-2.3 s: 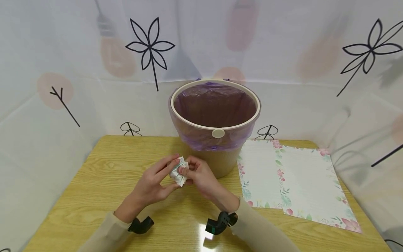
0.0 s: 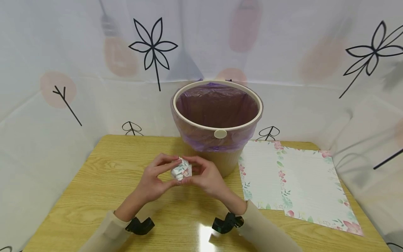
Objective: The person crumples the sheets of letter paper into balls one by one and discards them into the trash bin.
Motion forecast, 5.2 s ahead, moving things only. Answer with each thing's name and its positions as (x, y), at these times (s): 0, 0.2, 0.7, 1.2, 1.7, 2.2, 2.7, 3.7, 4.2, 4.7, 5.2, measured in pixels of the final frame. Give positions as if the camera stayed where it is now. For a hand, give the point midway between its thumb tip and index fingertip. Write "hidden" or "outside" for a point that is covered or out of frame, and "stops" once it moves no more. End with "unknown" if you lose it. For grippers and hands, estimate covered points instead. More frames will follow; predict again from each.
crumpled floral paper ball: (181, 170) (182, 170) (185, 170) (197, 174) (229, 175) (248, 168) (263, 159) (287, 115) (281, 97) (264, 94) (242, 98)
left hand: (187, 173) (187, 174) (187, 169) (176, 139) (173, 113) (183, 105) (186, 108) stops
right hand: (187, 170) (187, 170) (191, 170) (205, 174) (237, 175) (256, 170) (272, 160) (297, 113) (288, 93) (268, 87) (246, 90)

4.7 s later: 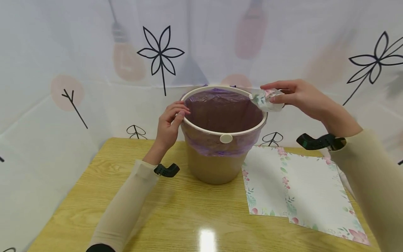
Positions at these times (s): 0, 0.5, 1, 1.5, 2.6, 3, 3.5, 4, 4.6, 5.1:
crumpled floral paper ball: (268, 100) (246, 103) (235, 107) hidden hidden hidden hidden hidden hidden hidden
floral letter paper sheet: (319, 193) (319, 193) (319, 193) (319, 193) (319, 193) (319, 193) (319, 193) (311, 190) stops
left hand: (191, 113) (191, 113) (190, 113) (191, 112) (175, 123) (193, 150) (225, 183) (267, 191) (295, 186) (292, 191)
right hand: (272, 93) (250, 95) (241, 101) (244, 98) (295, 140) (303, 164) (312, 182) (324, 192) stops

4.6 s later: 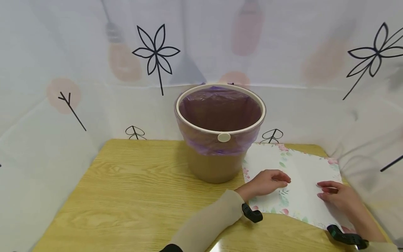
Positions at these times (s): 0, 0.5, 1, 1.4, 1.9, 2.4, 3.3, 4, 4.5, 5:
floral letter paper sheet: (311, 187) (310, 187) (302, 185) (294, 179) (292, 173) (295, 168) (303, 152) (282, 161) (284, 161) (284, 165)
left hand: (295, 184) (293, 189) (295, 186) (291, 181) (288, 178) (295, 180) (286, 183) (281, 171) (282, 164) (284, 158)
right hand: (326, 191) (323, 190) (310, 190) (301, 183) (300, 173) (303, 165) (316, 156) (299, 170) (300, 176) (308, 172)

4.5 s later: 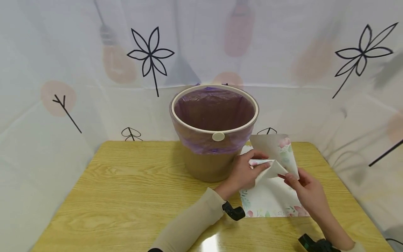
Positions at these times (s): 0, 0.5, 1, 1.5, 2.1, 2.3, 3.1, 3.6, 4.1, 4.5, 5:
floral letter paper sheet: (276, 158) (276, 162) (276, 160) (274, 155) (271, 156) (268, 156) (264, 156) (263, 160) (264, 162) (270, 164) (271, 172)
left hand: (275, 161) (277, 156) (279, 158) (275, 163) (275, 163) (274, 162) (274, 166) (272, 168) (273, 169) (275, 174) (275, 180)
right hand: (292, 173) (300, 168) (297, 165) (300, 164) (292, 167) (286, 169) (279, 174) (277, 177) (277, 173) (281, 169) (279, 176)

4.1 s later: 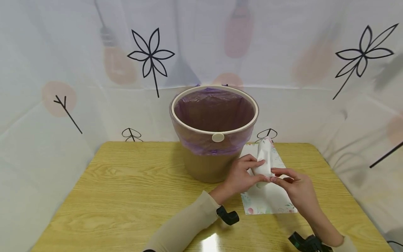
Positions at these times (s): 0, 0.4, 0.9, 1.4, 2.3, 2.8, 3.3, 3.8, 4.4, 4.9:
floral letter paper sheet: (264, 163) (270, 165) (272, 173) (272, 170) (269, 172) (269, 172) (269, 175) (273, 179) (276, 173) (272, 178)
floral letter paper sheet: (268, 194) (268, 194) (268, 194) (268, 194) (267, 199) (267, 200) (265, 200) (261, 202) stops
left hand: (273, 170) (276, 175) (275, 181) (274, 173) (273, 170) (273, 171) (272, 176) (273, 177) (276, 172) (273, 174)
right hand: (277, 174) (281, 170) (279, 177) (281, 175) (275, 181) (276, 182) (276, 175) (278, 177) (286, 170) (281, 173)

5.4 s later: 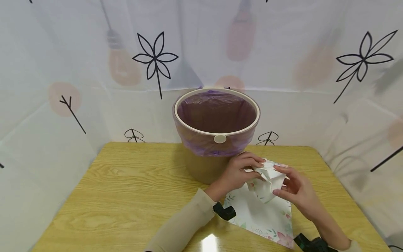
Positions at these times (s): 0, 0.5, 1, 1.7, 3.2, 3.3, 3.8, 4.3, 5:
left hand: (270, 173) (273, 169) (273, 175) (279, 175) (274, 179) (273, 178) (276, 179) (280, 181) (275, 181)

